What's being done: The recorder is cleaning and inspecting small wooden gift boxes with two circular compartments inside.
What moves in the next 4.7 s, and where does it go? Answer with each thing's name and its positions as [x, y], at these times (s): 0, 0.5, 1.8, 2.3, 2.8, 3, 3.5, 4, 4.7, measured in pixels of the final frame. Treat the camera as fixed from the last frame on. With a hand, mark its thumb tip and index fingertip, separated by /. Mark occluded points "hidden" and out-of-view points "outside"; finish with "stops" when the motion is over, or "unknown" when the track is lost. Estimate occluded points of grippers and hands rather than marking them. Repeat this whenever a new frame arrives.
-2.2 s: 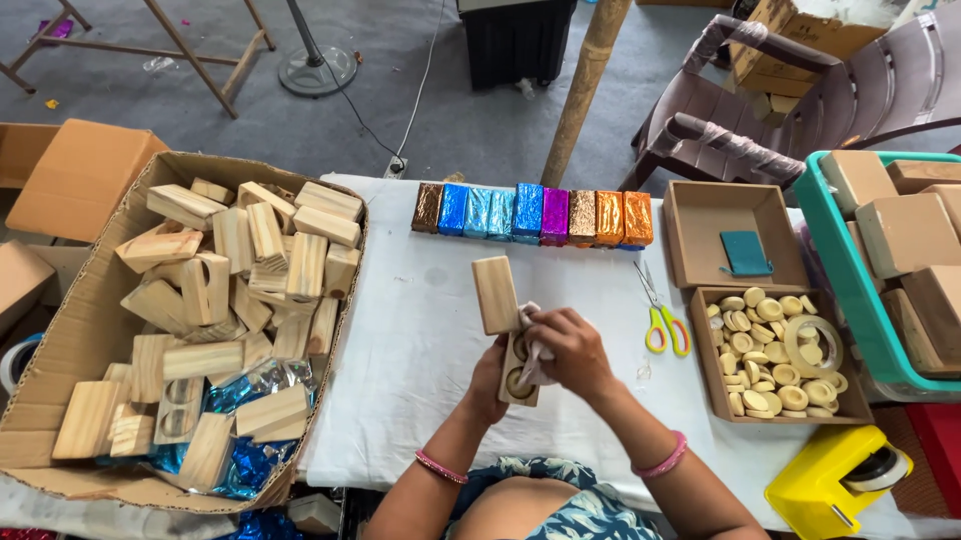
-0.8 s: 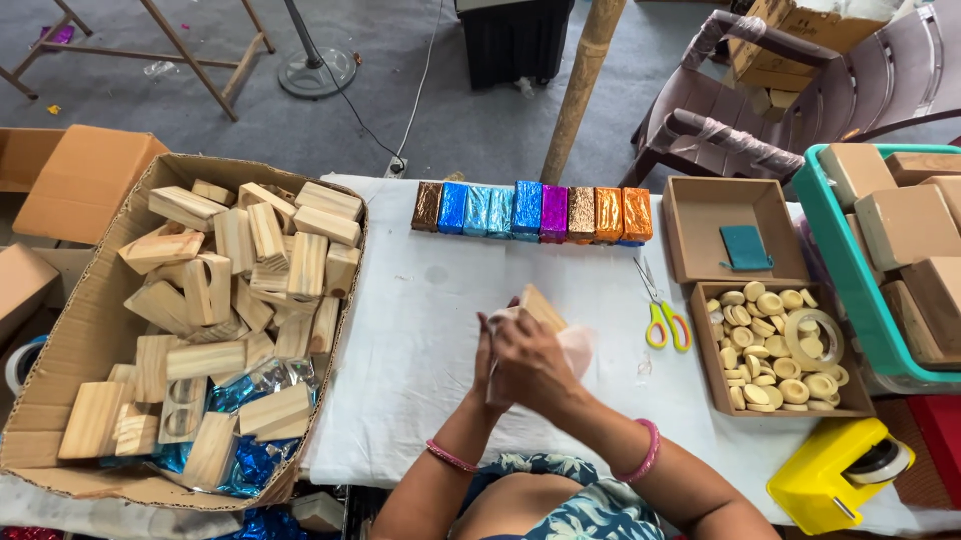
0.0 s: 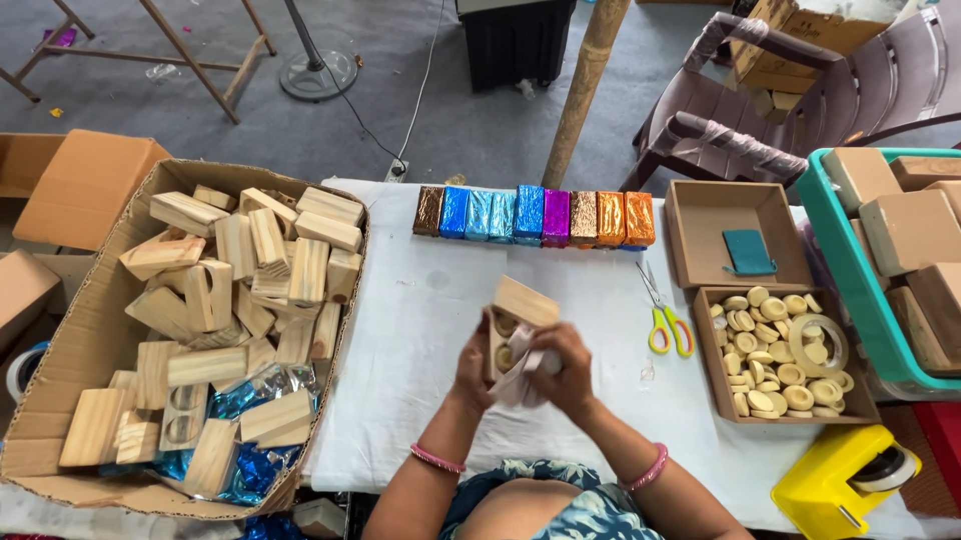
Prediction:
small wooden box with swivel lid: [514, 333] [529, 335] [520, 342] [509, 332] [510, 340] [516, 341] [524, 350] [532, 341] [537, 357]
pale pink cloth: [522, 368] [538, 346] [553, 354] [542, 350] [572, 347] [576, 339] [525, 345] [510, 388] [541, 325]
left hand: [476, 310]/[510, 310] [490, 317]/[532, 313] [511, 332]/[537, 330] [489, 323]/[512, 315] [494, 319]/[517, 321] [489, 315]/[517, 314] [508, 321]/[535, 316] [511, 317]/[541, 308] [516, 318]/[553, 315]
right hand: [532, 361]/[536, 346] [553, 348]/[555, 330] [544, 322]/[541, 320] [541, 341]/[538, 320] [563, 333]/[560, 317] [575, 321]/[572, 302] [537, 353]/[531, 331] [518, 386]/[507, 371] [539, 339]/[541, 310]

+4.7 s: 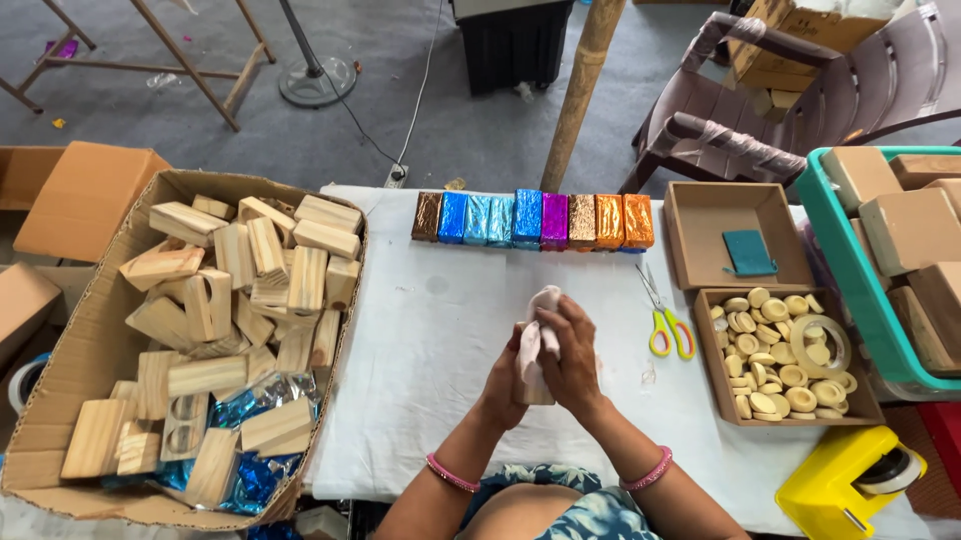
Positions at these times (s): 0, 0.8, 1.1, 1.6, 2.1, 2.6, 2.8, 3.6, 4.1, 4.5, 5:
small wooden box with swivel lid: [533, 368] [531, 376] [541, 370] [512, 355] [522, 363] [515, 350] [524, 367] [540, 367] [536, 367] [503, 346] [545, 362]
pale pink cloth: [536, 336] [556, 349] [561, 371] [544, 394] [532, 360] [522, 354] [535, 342] [575, 350] [541, 342] [534, 380] [582, 346]
left hand: [511, 329]/[549, 325] [538, 367]/[547, 348] [556, 380]/[544, 347] [510, 333]/[502, 332] [509, 341]/[521, 327] [510, 331]/[505, 306] [530, 342]/[528, 312] [547, 372]/[540, 345] [519, 339]/[525, 320] [504, 333]/[496, 329] [541, 359]/[528, 331]
right hand: [534, 350]/[535, 321] [544, 339]/[540, 324] [552, 340]/[539, 331] [543, 354]/[524, 357] [535, 351]/[540, 319] [518, 364]/[531, 319] [534, 350]/[542, 311] [580, 336]/[581, 320] [537, 368]/[535, 341] [528, 379]/[534, 344] [586, 336]/[586, 312]

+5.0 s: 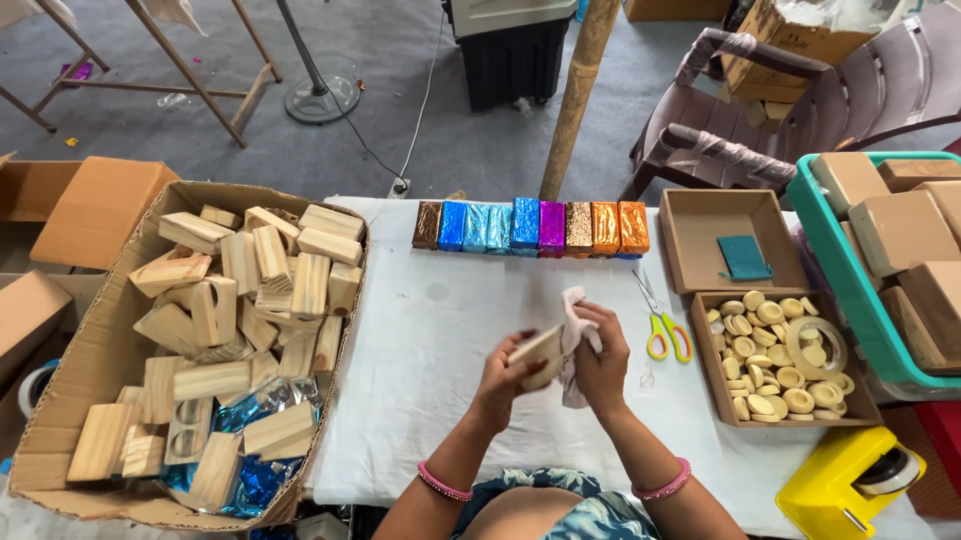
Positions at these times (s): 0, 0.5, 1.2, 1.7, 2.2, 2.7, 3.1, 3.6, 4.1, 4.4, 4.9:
small wooden box with swivel lid: [539, 359] [532, 362] [535, 362] [528, 359] [533, 365] [548, 340] [540, 340] [545, 343] [537, 338] stops
pale pink cloth: [575, 342] [559, 349] [570, 327] [557, 334] [564, 330] [559, 338] [568, 341] [561, 345] [552, 350] stops
left hand: [535, 355]/[523, 329] [509, 335]/[542, 332] [521, 345]/[535, 329] [505, 336]/[529, 327] [519, 347]/[527, 340] [514, 339]/[536, 328] [523, 343]/[539, 333] [520, 348]/[544, 329] [517, 339]/[542, 322] stops
right hand: [578, 332]/[578, 308] [531, 371]/[526, 353] [548, 351]/[546, 328] [533, 364]/[527, 340] [545, 356]/[544, 337] [520, 372]/[536, 368] [533, 367]/[536, 346] [536, 376]/[532, 358] [540, 371]/[539, 349] [544, 361]/[543, 339] [525, 378]/[529, 359]

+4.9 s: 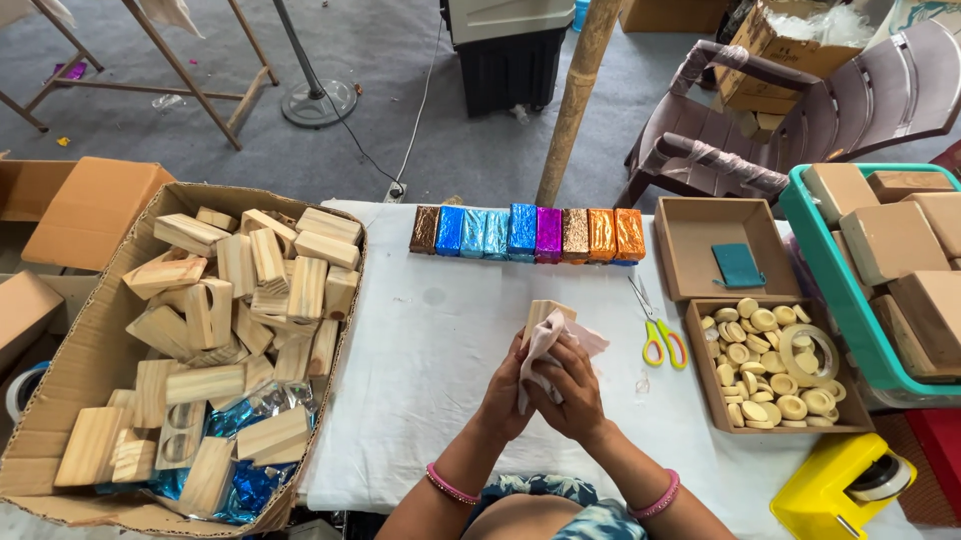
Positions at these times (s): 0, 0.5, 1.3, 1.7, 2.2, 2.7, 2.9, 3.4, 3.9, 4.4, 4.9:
small wooden box with swivel lid: [544, 339] [541, 342] [527, 333] [547, 363] [506, 357] [525, 350] [536, 340] [523, 341] [532, 357] [516, 362] [513, 370]
pale pink cloth: [553, 348] [563, 333] [561, 344] [572, 364] [548, 407] [552, 356] [533, 354] [543, 375] [569, 364] [541, 331] [548, 360]
left hand: [517, 340]/[543, 323] [525, 341]/[546, 326] [510, 338]/[519, 321] [547, 372]/[548, 346] [496, 333]/[477, 312] [519, 347]/[515, 335] [514, 343]/[530, 328] [529, 346]/[512, 325] [518, 354]/[499, 329] [488, 364]/[491, 365] [489, 366]/[497, 364]
right hand: [528, 381]/[532, 362] [542, 366]/[552, 330] [553, 373]/[552, 364] [561, 324]/[553, 315] [531, 367]/[527, 344] [547, 365]/[555, 333] [511, 391]/[508, 361] [552, 345]/[549, 329] [560, 337]/[557, 325] [540, 355]/[533, 329] [514, 358]/[530, 325]

